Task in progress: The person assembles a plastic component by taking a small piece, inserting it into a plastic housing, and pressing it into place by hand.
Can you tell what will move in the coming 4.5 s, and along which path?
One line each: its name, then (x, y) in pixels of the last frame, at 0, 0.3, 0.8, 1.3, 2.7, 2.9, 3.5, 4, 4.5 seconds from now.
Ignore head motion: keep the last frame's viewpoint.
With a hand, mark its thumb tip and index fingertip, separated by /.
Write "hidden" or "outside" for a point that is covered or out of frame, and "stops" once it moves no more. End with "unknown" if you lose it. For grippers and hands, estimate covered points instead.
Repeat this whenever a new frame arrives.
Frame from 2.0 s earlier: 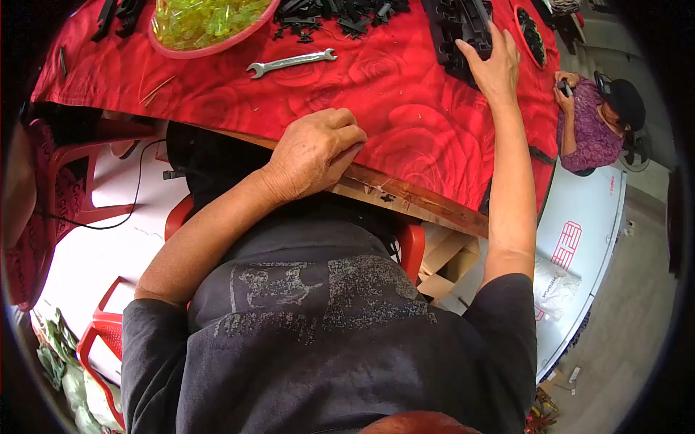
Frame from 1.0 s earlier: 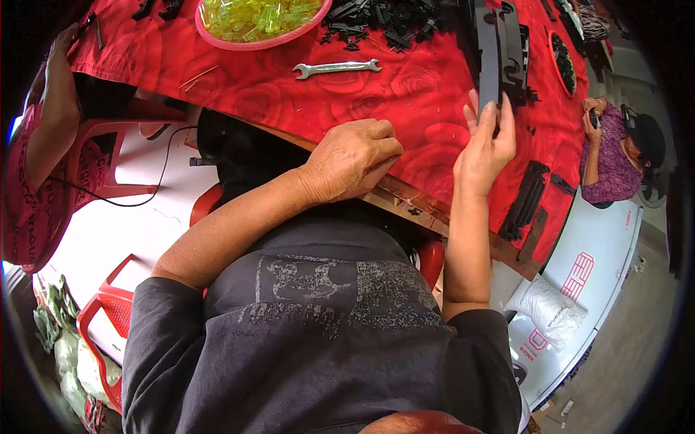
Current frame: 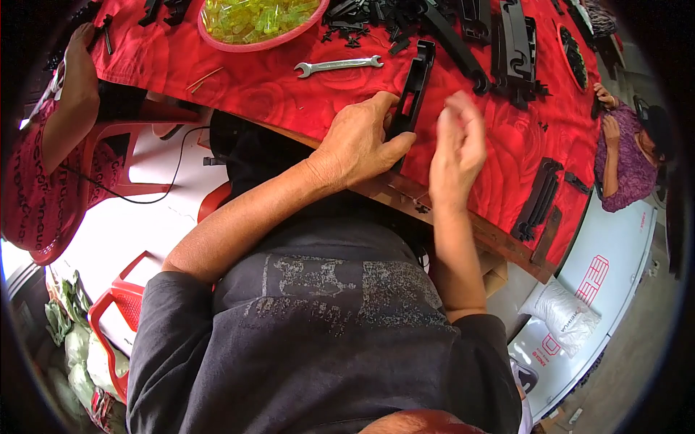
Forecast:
long black plastic housing: (409, 104) (410, 104) (412, 104) (414, 94) (421, 101) (417, 103) (413, 119) (407, 133) (407, 135)
long black plastic housing: (455, 48) (451, 35) (500, 40) (488, 49) stops
small yellow translucent vial: hidden hidden hidden hidden hidden (405, 67) hidden hidden (403, 136)
left hand: (407, 137)/(392, 101) (408, 139)/(395, 107) (408, 142)/(395, 109) (410, 138)/(395, 108) outside (398, 60)/(400, 51) (417, 100)/(453, 69) (410, 102)/(456, 75) (413, 109)/(454, 85)
right hand: (444, 111)/(450, 99) (458, 67)/(459, 58) (476, 61)/(491, 48) (417, 75)/(437, 60) (438, 77)/(423, 65) (434, 78)/(421, 65) (433, 91)/(427, 71) (412, 127)/(427, 88) (416, 130)/(426, 96)

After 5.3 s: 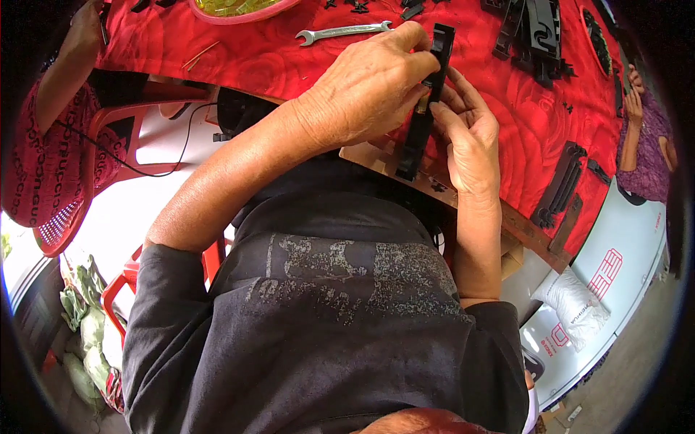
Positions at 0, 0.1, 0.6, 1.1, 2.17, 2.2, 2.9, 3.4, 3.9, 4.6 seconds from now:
long black plastic housing: (428, 102) (428, 102) (432, 100) (434, 98) (446, 99) (448, 99) (450, 110) (455, 112) stops
small yellow translucent vial: (422, 104) (422, 105) hidden hidden hidden hidden hidden (452, 111) stops
left hand: (420, 88)/(424, 74) (416, 95)/(435, 68) (419, 104)/(432, 80) (419, 109)/(430, 75) (417, 118)/(443, 78) (419, 117)/(447, 78) (419, 137)/(454, 105) (420, 151)/(450, 121) (423, 154)/(442, 132) (423, 160)/(448, 128)
right hand: (431, 106)/(444, 68) (433, 105)/(443, 69) (434, 102)/(444, 67) (438, 95)/(440, 65) (467, 85)/(449, 71) (473, 85)/(449, 72) (481, 90)/(447, 71) (489, 92)/(455, 73) stops

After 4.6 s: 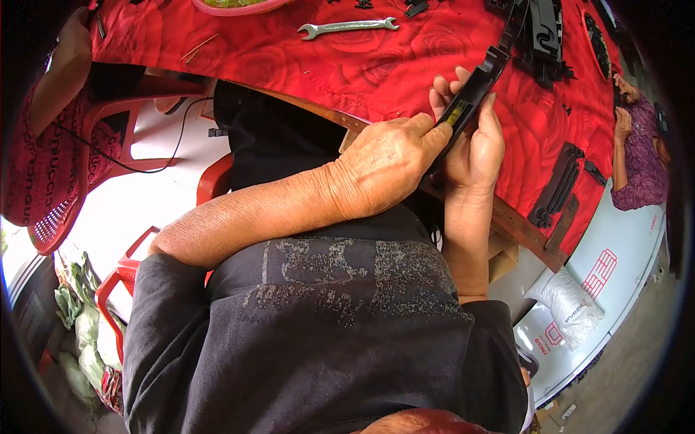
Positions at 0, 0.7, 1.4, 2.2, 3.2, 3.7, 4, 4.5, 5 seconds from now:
small flat black plastic piece: hidden hidden hidden hidden hidden (420, 6) (416, 8) (420, 54) (414, 66)
left hand: (423, 158)/(448, 126) (423, 147)/(454, 106) (427, 155)/(441, 129) (420, 157)/(442, 126) (425, 141)/(454, 108) (419, 12)/(411, 7) (406, 10)/(388, 4) (401, 47)/(396, 41) (399, 62)/(397, 49)

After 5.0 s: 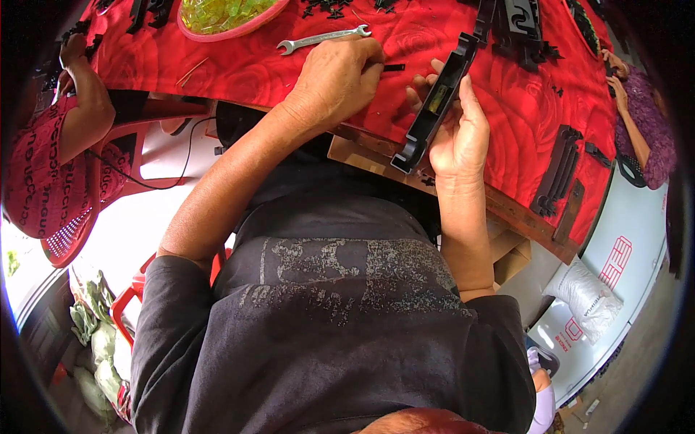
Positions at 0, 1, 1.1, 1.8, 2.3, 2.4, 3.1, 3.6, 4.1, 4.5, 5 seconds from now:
long black plastic housing: (438, 102) (440, 100) (439, 100) (439, 107) (450, 105) (453, 105) (447, 127) (446, 131) (451, 133) stops
small yellow translucent vial: (438, 99) (436, 99) (437, 99) (438, 109) (448, 103) (449, 102) (444, 127) (442, 131) hidden hidden hidden
small flat black plastic piece: (393, 67) (419, 81) (418, 81) (420, 94) (420, 95) (422, 96) (426, 103) (428, 109) (436, 111) stops
left hand: (378, 66)/(376, 53) (400, 76)/(398, 69) (400, 76)/(398, 69) (403, 86)/(406, 78) (405, 89)/(406, 81) (406, 91)/(407, 83) (416, 98)/(421, 91) (418, 106)/(421, 98) (423, 109)/(427, 105) stops
right hand: (471, 80)/(436, 63) (456, 82)/(430, 79) (456, 82)/(430, 79) (457, 116)/(435, 98) (482, 128)/(459, 114) (486, 132)/(461, 119) (488, 139)/(455, 135) (486, 137)/(453, 135) (489, 135)/(456, 132) stops

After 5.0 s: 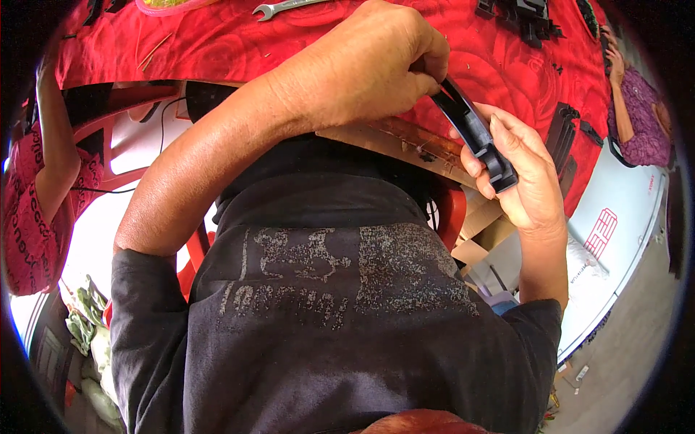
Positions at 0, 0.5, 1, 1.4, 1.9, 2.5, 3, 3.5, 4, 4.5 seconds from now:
long black plastic housing: (459, 111) (459, 111) (456, 109) (457, 100) (454, 95) (444, 97) (436, 86) (442, 83) stops
left hand: (434, 85)/(437, 80) (434, 84)/(432, 79) (430, 79)/(438, 60) (438, 83)/(446, 61) (434, 78)/(439, 58) (428, 94)/(438, 60) (442, 81)/(454, 63) (444, 88)/(458, 67) (436, 98)/(449, 61) (429, 83)/(439, 50)
right hand: (497, 116)/(462, 107) (498, 118)/(462, 109) (470, 142)/(454, 116) (469, 123)/(459, 115) (464, 118)/(455, 114) (442, 110)/(438, 116) (437, 110)/(436, 114) (441, 109)/(435, 109) (439, 101)/(436, 106) (437, 99)/(433, 102)

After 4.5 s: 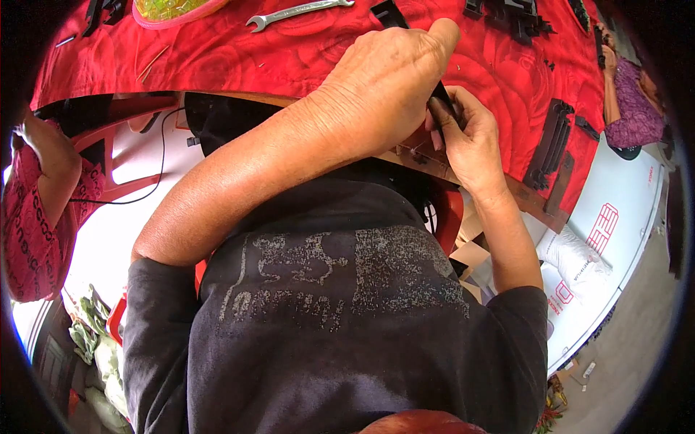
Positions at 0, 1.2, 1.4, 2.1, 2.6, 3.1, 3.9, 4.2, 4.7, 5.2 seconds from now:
long black plastic housing: (431, 82) (438, 61) (439, 60) (430, 58) (427, 55) (428, 58) (434, 104) (435, 108) (441, 109) (441, 108)
left hand: (419, 86)/(426, 53) (436, 59)/(415, 59) (439, 58)/(416, 65) (429, 58)/(409, 69) (426, 51)/(409, 66) (429, 56)/(410, 74) (427, 114)/(417, 124) (424, 119)/(418, 137) stops
right hand: (428, 102)/(424, 105) (430, 77)/(422, 87) (427, 77)/(419, 87) (415, 82)/(417, 85) (413, 82)/(416, 87) (411, 100)/(414, 91) (495, 72)/(458, 49) (496, 78)/(456, 51) (505, 82)/(462, 52) (505, 84)/(462, 55)

